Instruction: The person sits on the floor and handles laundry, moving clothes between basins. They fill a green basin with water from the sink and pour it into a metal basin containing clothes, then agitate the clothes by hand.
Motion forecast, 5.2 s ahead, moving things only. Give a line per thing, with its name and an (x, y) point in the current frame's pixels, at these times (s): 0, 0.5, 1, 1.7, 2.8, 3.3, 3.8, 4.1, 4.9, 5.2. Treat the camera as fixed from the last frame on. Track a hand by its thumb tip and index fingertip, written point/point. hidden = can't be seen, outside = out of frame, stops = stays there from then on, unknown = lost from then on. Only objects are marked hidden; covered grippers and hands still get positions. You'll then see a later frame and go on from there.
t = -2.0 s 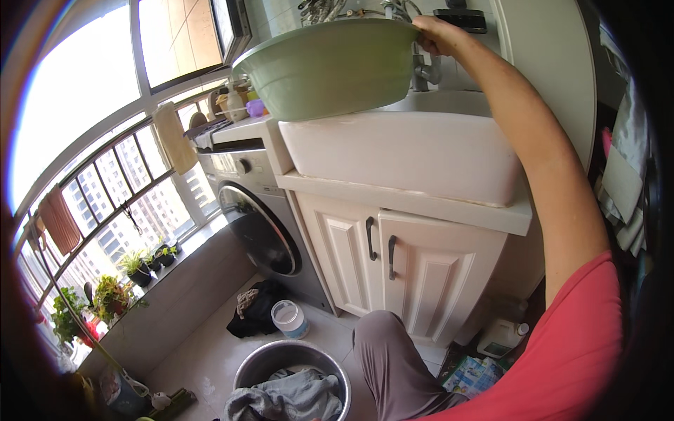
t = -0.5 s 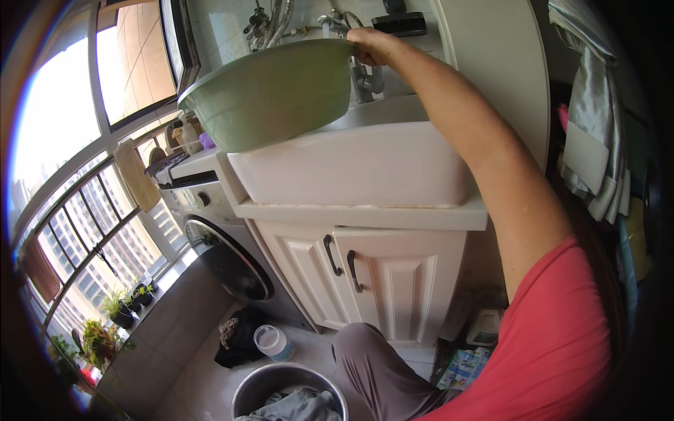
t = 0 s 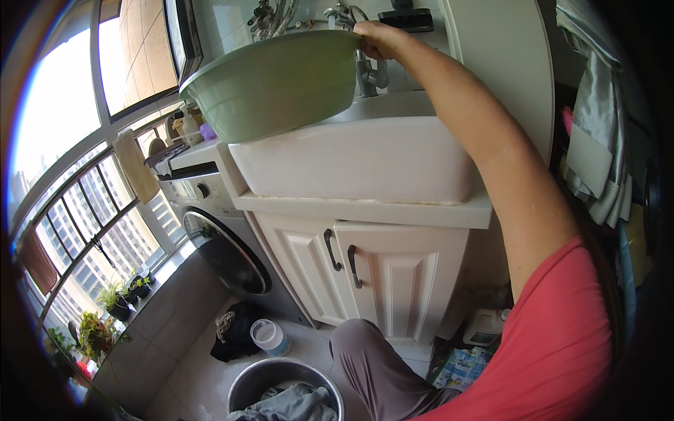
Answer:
pale green plastic basin: (274, 85) (276, 82) (276, 82) (274, 85) (335, 89) (325, 91) (307, 91) (325, 84) (282, 84) (278, 85)
right hand: (354, 44)/(368, 45) (356, 39)/(368, 43) (358, 39)/(369, 38) (354, 38)/(370, 37) (349, 26)/(362, 30) (348, 21)/(361, 28) (348, 20)/(361, 28) (366, 17)/(374, 26) (357, 39)/(367, 43) (355, 40)/(367, 41)

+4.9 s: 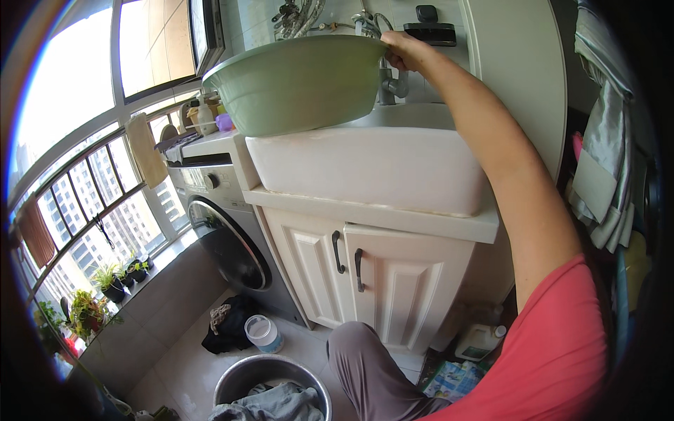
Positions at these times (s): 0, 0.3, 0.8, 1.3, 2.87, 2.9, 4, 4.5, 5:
left hand: outside outside outside outside outside outside (244, 73)/(229, 58) (235, 65)/(223, 67) (236, 65)/(227, 59)

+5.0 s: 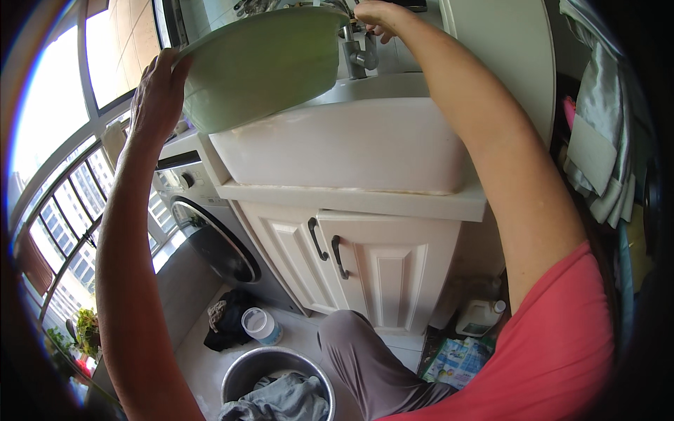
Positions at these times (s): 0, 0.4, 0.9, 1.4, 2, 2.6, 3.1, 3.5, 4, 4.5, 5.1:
right hand: (341, 25)/(348, 31) (371, 44)/(365, 39) (377, 49)/(367, 39) (377, 49)/(361, 39) (375, 45)/(357, 29) (367, 42)/(355, 25) (362, 48)/(349, 25) (357, 23)/(358, 29) (359, 32)/(358, 34) (360, 40)/(358, 31) (362, 42)/(359, 28)

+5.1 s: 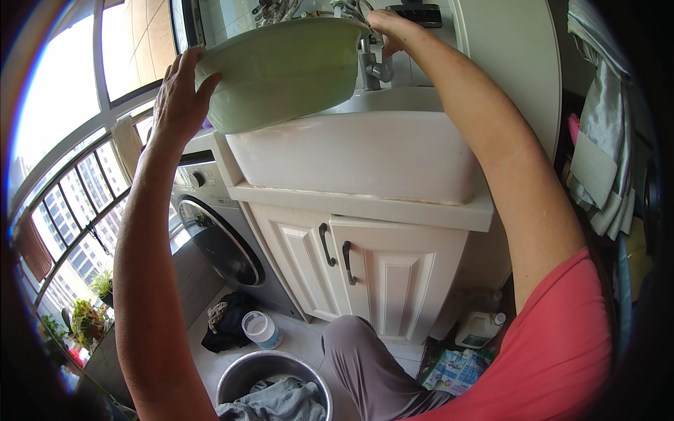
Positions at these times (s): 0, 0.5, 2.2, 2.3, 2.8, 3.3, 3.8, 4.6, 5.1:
pale green plastic basin: (280, 74) (283, 73) (204, 265) (199, 312) (270, 415) outside outside (257, 418) outside
left hand: (215, 73)/(202, 49) (215, 72)/(204, 48) (83, 292)/(92, 291) (101, 348)/(109, 347) outside outside outside (197, 367)/(197, 381) (182, 377)/(183, 390)
right hand: (379, 54)/(377, 40) (360, 14)/(374, 24) unknown

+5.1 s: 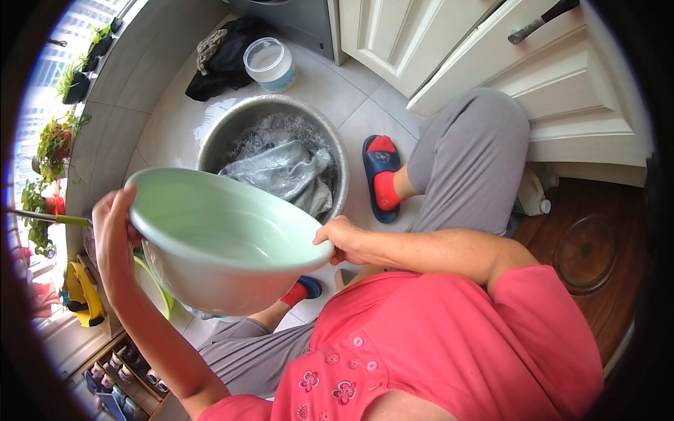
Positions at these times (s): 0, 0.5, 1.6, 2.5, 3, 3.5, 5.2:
pale green plastic basin: (226, 238) (206, 225) hidden hidden hidden hidden hidden
left hand: (128, 187)/(134, 211) (149, 299)/(159, 297) (166, 239)/(170, 226) (180, 234)/(185, 225) (182, 238)/(189, 228) (182, 238)/(188, 229) (266, 247)/(252, 242)
right hand: (315, 239)/(318, 243) (302, 251)/(266, 178) unknown

